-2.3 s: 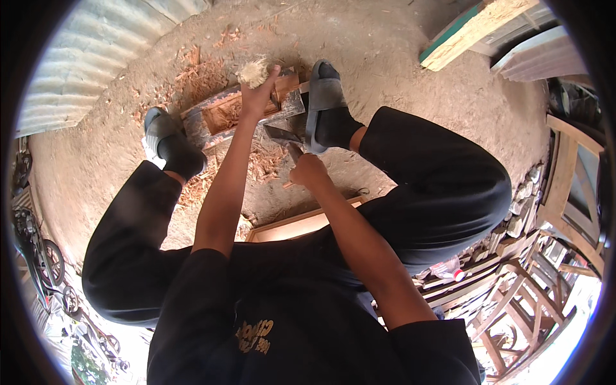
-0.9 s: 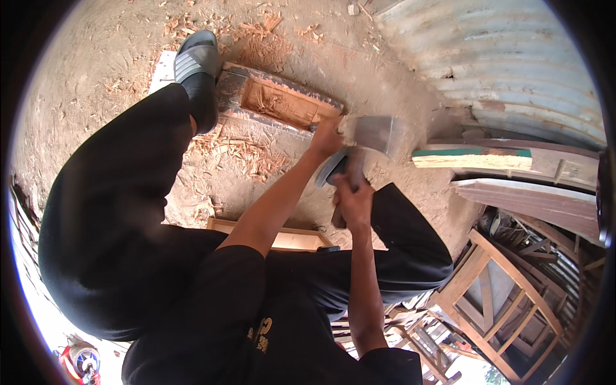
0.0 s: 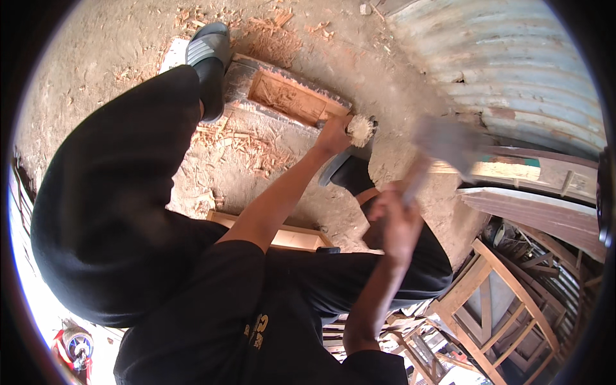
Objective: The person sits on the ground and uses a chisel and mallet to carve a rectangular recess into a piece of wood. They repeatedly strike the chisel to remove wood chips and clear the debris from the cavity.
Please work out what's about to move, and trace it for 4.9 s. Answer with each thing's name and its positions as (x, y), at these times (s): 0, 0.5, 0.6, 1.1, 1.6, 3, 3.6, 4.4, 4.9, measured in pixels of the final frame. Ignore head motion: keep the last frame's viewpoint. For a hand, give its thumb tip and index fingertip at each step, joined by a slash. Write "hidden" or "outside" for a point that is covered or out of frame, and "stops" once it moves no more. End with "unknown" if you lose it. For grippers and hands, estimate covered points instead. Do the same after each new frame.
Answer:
chisel with frayed wooden handle: (346, 128) (345, 125) (347, 128) (350, 129) (352, 128) (351, 128) (350, 122) (354, 126) (349, 96)
hatchet with wooden handle: (419, 175) (367, 173) (381, 172) (516, 259) (470, 191) (416, 193) (515, 239) (517, 235) (510, 253)
left hand: (354, 130)/(355, 122) (354, 135)/(356, 127) (353, 132)/(352, 124) (359, 134)/(357, 126) (357, 134)/(357, 125) (363, 142)/(361, 113) (384, 124)/(377, 129) (396, 136)/(386, 138) (352, 68)/(361, 84)
right hand: (390, 188)/(385, 193) (349, 192)/(349, 195) (359, 192)/(359, 200) (502, 221)/(489, 220) (439, 198)/(430, 201) (391, 211)/(392, 219) (502, 241)/(496, 247) (513, 236)/(504, 245) (507, 255)/(500, 262)

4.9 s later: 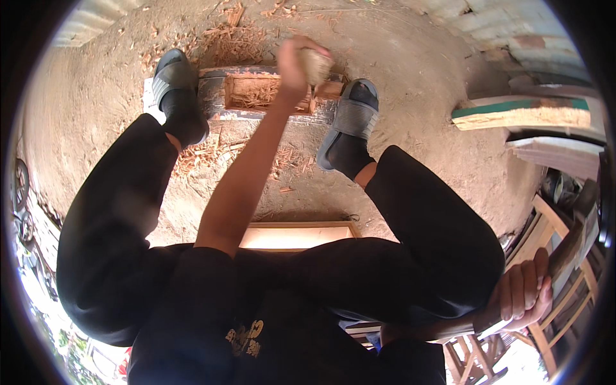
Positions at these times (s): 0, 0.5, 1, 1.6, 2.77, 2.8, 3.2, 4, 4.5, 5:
chisel with frayed wooden handle: (315, 73) (255, 79) (278, 87) (260, 72) (285, 61) (291, 59) (296, 46) (321, 36) stops
hatchet with wooden handle: (556, 271) (560, 265) (563, 260) (561, 262) (555, 270) (560, 269) (594, 227) (416, 25) (413, 10) (367, 29)
left hand: (301, 41)/(326, 54) (238, 45)/(260, 55) (247, 51)/(276, 62) (214, 43)/(249, 45) (315, 63)/(287, 35) (318, 63)/(292, 36) (316, 35)/(310, 47) (334, 33)/(329, 25) (331, 36)/(324, 44) (332, 33)/(328, 38)
right hand: (551, 277)/(541, 282) (549, 280)/(539, 285) (549, 279)/(539, 285) (550, 283)/(540, 287) (548, 286)/(538, 290) (549, 285)/(539, 289) (580, 237)/(573, 243) (403, 34)/(405, 50) (395, 13)/(396, 27) (352, 35)/(361, 46)

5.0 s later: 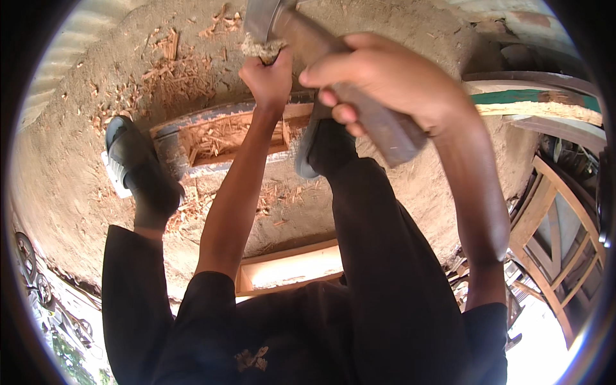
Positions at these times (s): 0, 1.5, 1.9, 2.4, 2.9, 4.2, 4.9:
chisel with frayed wooden handle: (266, 56) (263, 58) (261, 57) (260, 58) (259, 59) (246, 68) (263, 63)
hatchet with wooden handle: (327, 63) (379, 10) (425, 59) (303, 74) (353, 26) (370, 93) (340, 42)
left hand: (283, 48)/(279, 54) (280, 51)/(275, 62) (276, 53)/(273, 64) (255, 37)/(261, 53) (274, 54)/(274, 64) (270, 56)/(260, 50) (285, 57)/(281, 54)
right hand: (306, 84)/(324, 92) outside (383, 42)/(384, 60) (311, 122)/(323, 124) (325, 34)/(340, 54) (357, 114)/(358, 124) (327, 83)/(345, 93)

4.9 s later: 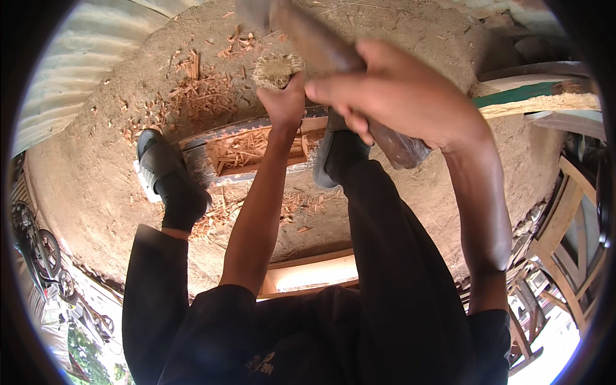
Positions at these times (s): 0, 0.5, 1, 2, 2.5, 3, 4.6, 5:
chisel with frayed wooden handle: (278, 79) (284, 78) (276, 79) (234, 112) (351, 146) (347, 131) (339, 123) (345, 117)
hatchet with wooden handle: (327, 60) (397, 51) (458, 54) (447, 215) (415, 225) (412, 222) (473, 190) (477, 181)
left hand: (298, 72)/(294, 70) (303, 70)/(299, 67) (298, 63)/(287, 64) (263, 94)/(251, 88) (375, 159)/(385, 127) (374, 145)/(376, 118) (364, 125)/(360, 102) (374, 119)/(369, 103)
right hand: (317, 99)/(338, 106) (347, 10)/(363, 31) unknown

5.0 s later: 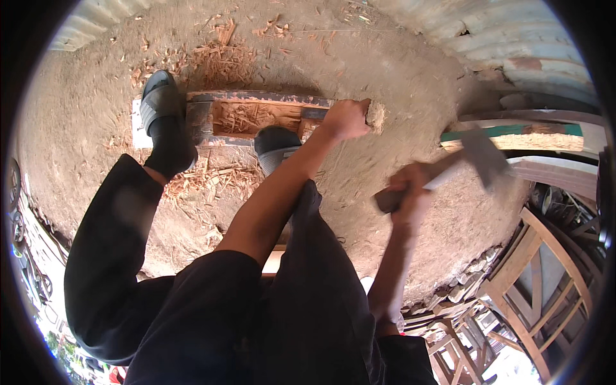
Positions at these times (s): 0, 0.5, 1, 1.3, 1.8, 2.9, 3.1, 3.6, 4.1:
hatchet with wooden handle: (449, 171) (484, 199) (452, 174) (455, 168) (477, 179) (460, 185) (430, 171) (472, 176) (452, 180)
right hand: (412, 171)/(407, 172) (475, 190)/(470, 197) (441, 185)/(434, 187) (435, 163)/(432, 172) (472, 165)/(466, 171) (458, 178)/(452, 183) (420, 165)/(411, 170) (467, 163)/(459, 167) (455, 183)/(444, 183)

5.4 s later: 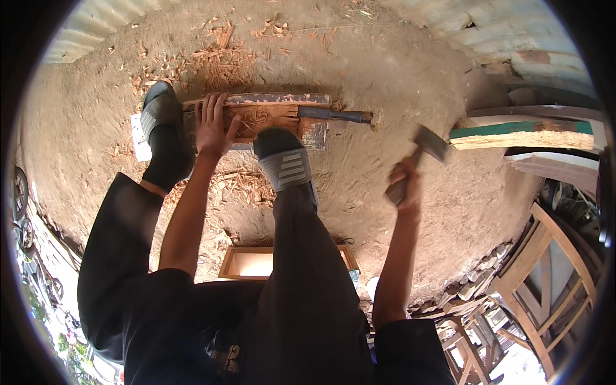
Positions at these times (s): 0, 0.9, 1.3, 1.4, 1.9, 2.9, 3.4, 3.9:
chisel with frayed wooden handle: (337, 116) (337, 116) (337, 116) (337, 116) (233, 165) (259, 94) (276, 74) (295, 78)
hatchet with wooden handle: (416, 160) (415, 145) (376, 153) (383, 167) (386, 177) (375, 183) stops
left hand: (235, 117)/(224, 95) (236, 117)/(227, 94) (224, 112)/(225, 97) (222, 119)/(224, 106) (237, 182)/(220, 171) (261, 102)/(250, 90) (279, 56)/(286, 57) (312, 73)/(309, 76)
right hand: (408, 165)/(405, 169) (409, 150)/(401, 155) (370, 159)/(365, 166) (376, 171)/(371, 177) (372, 190)/(370, 193) (358, 192)/(357, 196) stops

